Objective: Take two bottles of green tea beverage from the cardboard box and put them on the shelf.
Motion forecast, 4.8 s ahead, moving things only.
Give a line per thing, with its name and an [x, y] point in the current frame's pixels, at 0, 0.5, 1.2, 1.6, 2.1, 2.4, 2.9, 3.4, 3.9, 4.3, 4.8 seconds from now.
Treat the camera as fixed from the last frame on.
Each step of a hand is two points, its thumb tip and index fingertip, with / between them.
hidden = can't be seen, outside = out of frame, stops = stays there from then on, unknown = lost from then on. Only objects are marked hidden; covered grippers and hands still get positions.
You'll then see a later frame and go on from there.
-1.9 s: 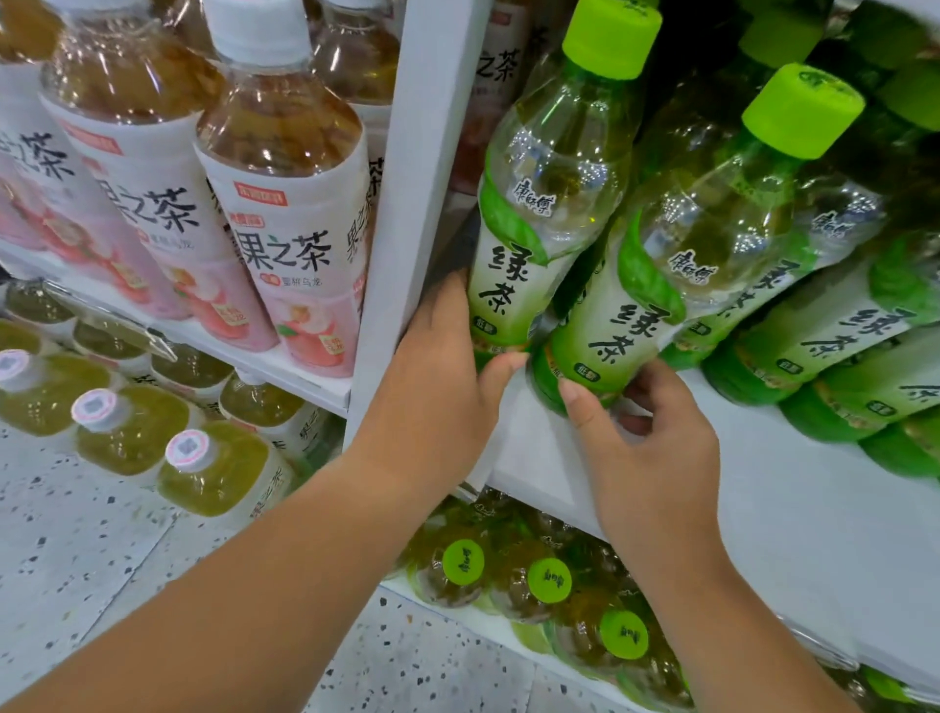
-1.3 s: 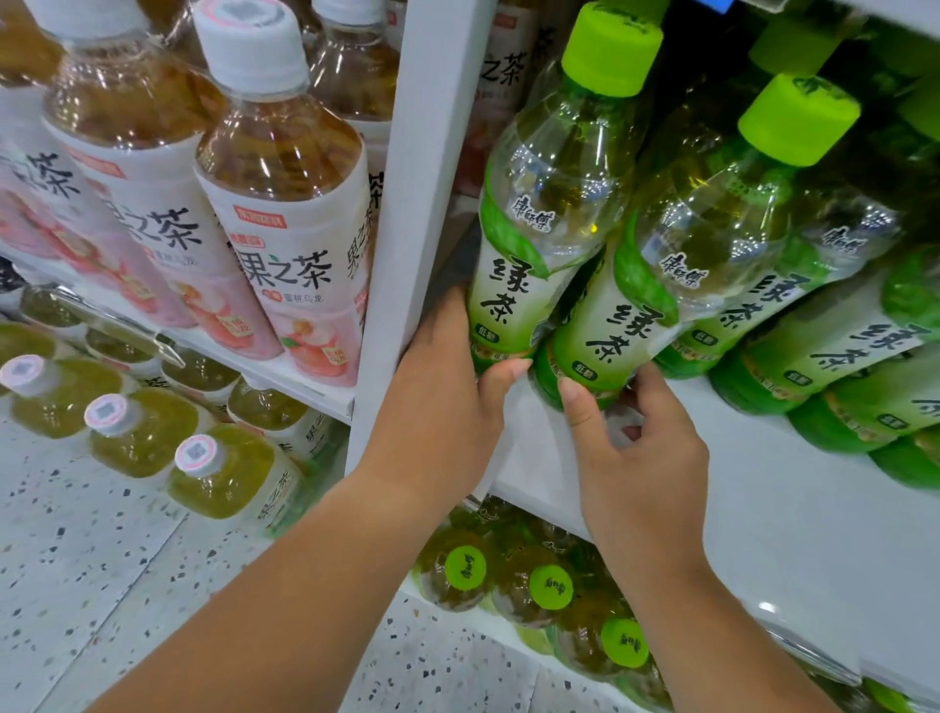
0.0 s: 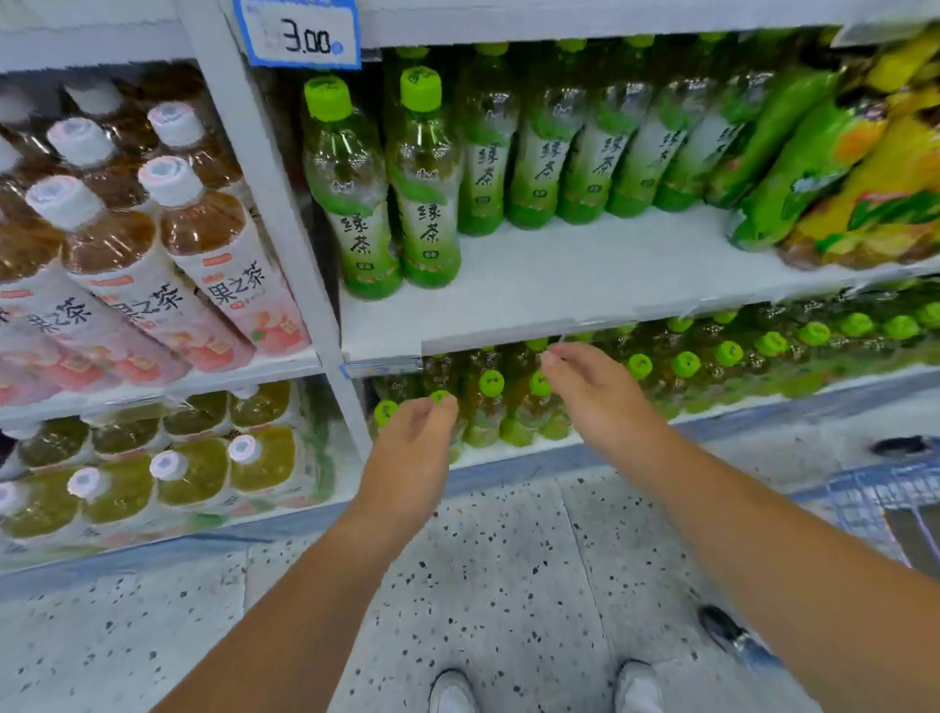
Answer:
left hand: [447, 388]/[444, 386] [873, 509]/[815, 486] outside outside outside outside outside outside outside outside outside
right hand: [548, 350]/[547, 342] outside/[934, 536] outside outside outside outside outside outside outside outside outside

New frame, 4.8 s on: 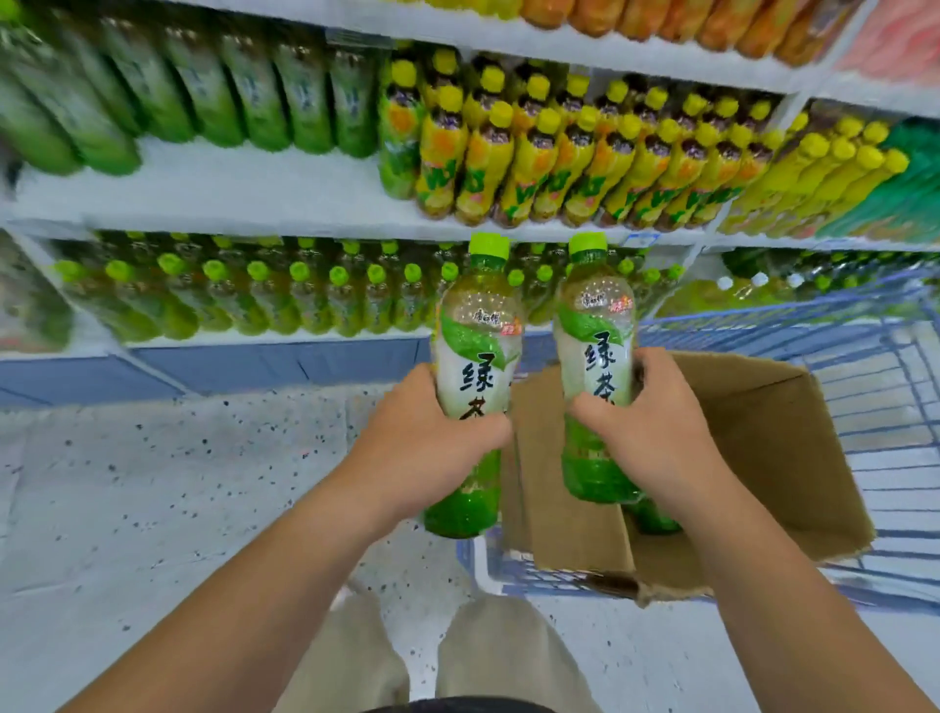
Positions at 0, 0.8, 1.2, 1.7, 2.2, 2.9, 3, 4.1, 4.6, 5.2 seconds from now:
green tea bottle with green cap: [474, 385] [177, 254] [151, 169] [138, 108] [152, 104] [139, 85] [137, 83] [138, 84] [131, 89] [131, 89]
green tea bottle with green cap: [596, 368] [271, 231] [231, 175] [218, 117] [228, 119] [211, 97] [214, 97] [203, 93] stops
left hand: [508, 424]/[489, 400] [215, 286]/[197, 264] [180, 211]/[158, 190] [168, 163]/[146, 132] [182, 186]/[141, 148] [168, 173]/[144, 163] [167, 172]/[146, 165] [163, 162]/[147, 164] [142, 178]/[142, 179] [183, 269]/[197, 269]
right hand: [571, 395]/[604, 372] [266, 265]/[281, 241] [230, 210]/[242, 191] [193, 158]/[227, 121] [219, 195]/[231, 162] [209, 172]/[226, 143] [213, 172]/[232, 145] [206, 163]/[225, 143] [220, 181]/[234, 169] [275, 291]/[294, 283]

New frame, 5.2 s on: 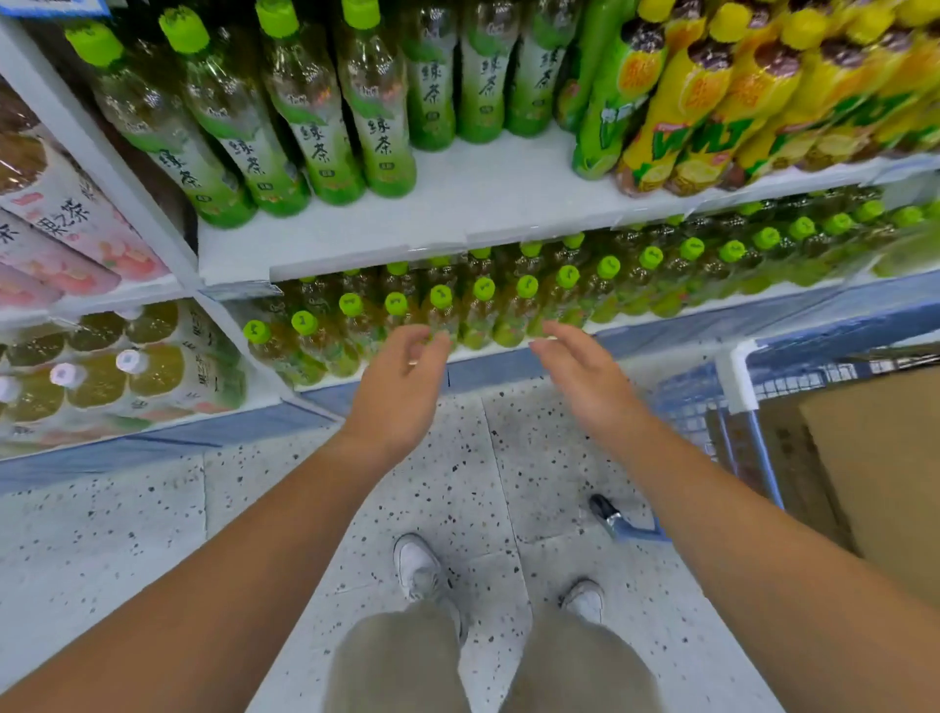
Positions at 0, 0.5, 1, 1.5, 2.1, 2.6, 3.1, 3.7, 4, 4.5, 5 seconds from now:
green tea bottle with green cap: hidden hidden [919, 481] [919, 481] [866, 485] [858, 487] [869, 488] outside outside outside [695, 297]
green tea bottle with green cap: hidden [936, 480] [936, 480] [936, 480] outside [935, 474] outside outside outside outside [835, 276]
left hand: [443, 327]/[436, 319] [888, 483]/[806, 445] outside outside [890, 500]/[856, 498] [889, 513]/[840, 495] [899, 511]/[848, 495] outside outside outside [721, 333]/[649, 303]
right hand: [538, 334]/[538, 316] outside/[939, 464] outside outside outside [920, 488]/outside [931, 486]/outside outside outside outside [785, 317]/[797, 300]

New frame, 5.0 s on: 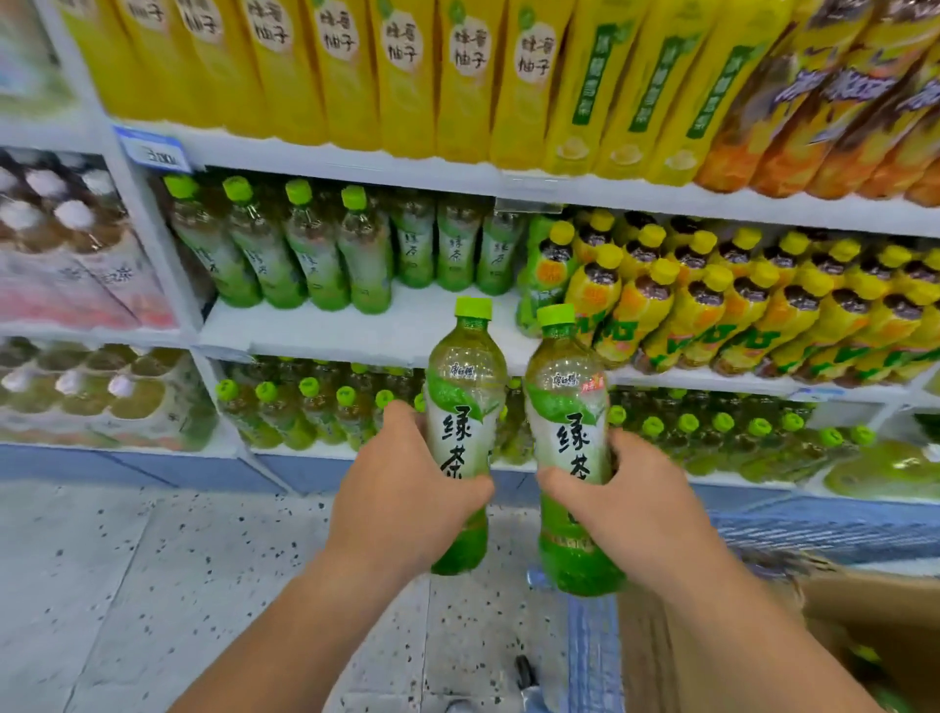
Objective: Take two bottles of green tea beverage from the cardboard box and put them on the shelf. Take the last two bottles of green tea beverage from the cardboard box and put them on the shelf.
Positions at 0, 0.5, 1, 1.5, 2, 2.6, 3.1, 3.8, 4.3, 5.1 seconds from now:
green tea bottle with green cap: [463, 437] [421, 317] [410, 260] [415, 264] [414, 247] [411, 244] [415, 246] [412, 255] stops
green tea bottle with green cap: [570, 448] [489, 336] [468, 269] [468, 275] [461, 257] [459, 250] [457, 253] stops
left hand: [494, 472]/[440, 434] [446, 345]/[407, 323] [429, 296]/[396, 275] [426, 320]/[403, 284] [417, 310]/[395, 305] [416, 306]/[392, 305] [412, 307]/[390, 301] [404, 315]/[401, 308] [401, 399]/[406, 395] [872, 659]/[790, 582]
right hand: [539, 472]/[562, 463] [469, 356]/[486, 348] [445, 296]/[463, 275] [449, 324]/[465, 297] [446, 312]/[463, 291] [446, 304]/[467, 282] [446, 304]/[464, 283] [451, 327]/[466, 316] [476, 427]/[493, 416] outside

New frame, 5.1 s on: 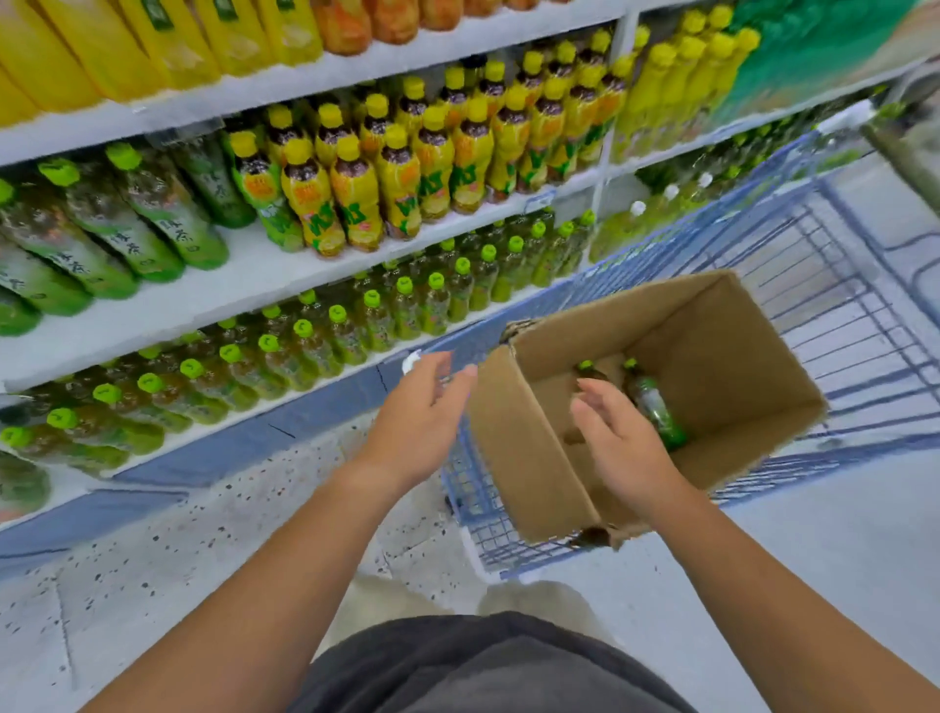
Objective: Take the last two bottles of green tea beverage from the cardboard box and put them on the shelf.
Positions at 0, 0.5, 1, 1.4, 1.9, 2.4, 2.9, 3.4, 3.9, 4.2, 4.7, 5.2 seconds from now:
green tea bottle with green cap: [590, 379] [590, 379] [590, 379] [590, 379] [617, 396] [611, 400] [630, 395] [665, 406] [419, 466] [247, 491] [100, 361] [86, 294]
green tea bottle with green cap: [654, 404] [654, 404] [654, 404] [654, 404] [643, 403] [633, 405] [667, 392] [721, 377] [542, 386] [372, 376] [237, 294] [203, 249]
left hand: [478, 363]/[459, 345] [639, 386]/[603, 378] [636, 406]/[609, 413] [618, 413]/[599, 415] [622, 411]/[602, 410] [616, 416]/[598, 414] [643, 406]/[606, 411] [669, 417]/[627, 412] [463, 468]/[394, 457] [297, 480]/[229, 476] [154, 372]/[102, 360] [125, 306]/[86, 296]
right hand: [578, 402]/[578, 381] [690, 397]/[686, 384] [692, 396]/[693, 393] [653, 408]/[668, 402] [626, 411]/[646, 400] [626, 411]/[628, 409] [655, 398]/[653, 391] [694, 382]/[698, 377] [513, 392]/[526, 381] [346, 384]/[358, 363] [226, 301]/[234, 284] [200, 258]/[209, 247]

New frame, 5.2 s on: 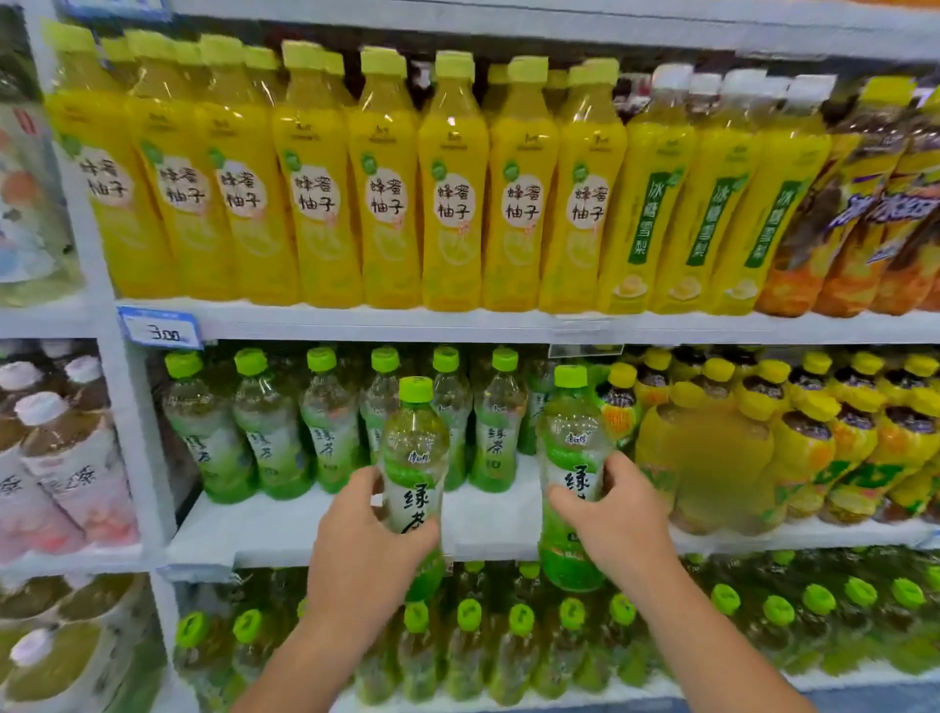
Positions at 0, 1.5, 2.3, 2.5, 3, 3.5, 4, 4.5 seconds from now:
green tea bottle with green cap: [414, 488] [408, 460] [408, 454] [410, 453] [412, 462] [240, 472] [195, 464] [193, 459]
green tea bottle with green cap: [571, 478] [553, 425] [549, 417] [551, 416] [548, 428] stops
left hand: [443, 517]/[416, 491] [427, 524]/[401, 474] [429, 520]/[397, 464] [430, 518]/[393, 462] [431, 531]/[405, 488] [261, 533]/[226, 490] [202, 531]/[187, 493] [205, 525]/[175, 492]
right hand: [551, 485]/[572, 476] [529, 475]/[557, 472] [529, 466]/[548, 472] [531, 469]/[548, 477] [412, 497]/[442, 451] [213, 517]/[253, 460] [192, 520]/[217, 488] [193, 520]/[211, 506]

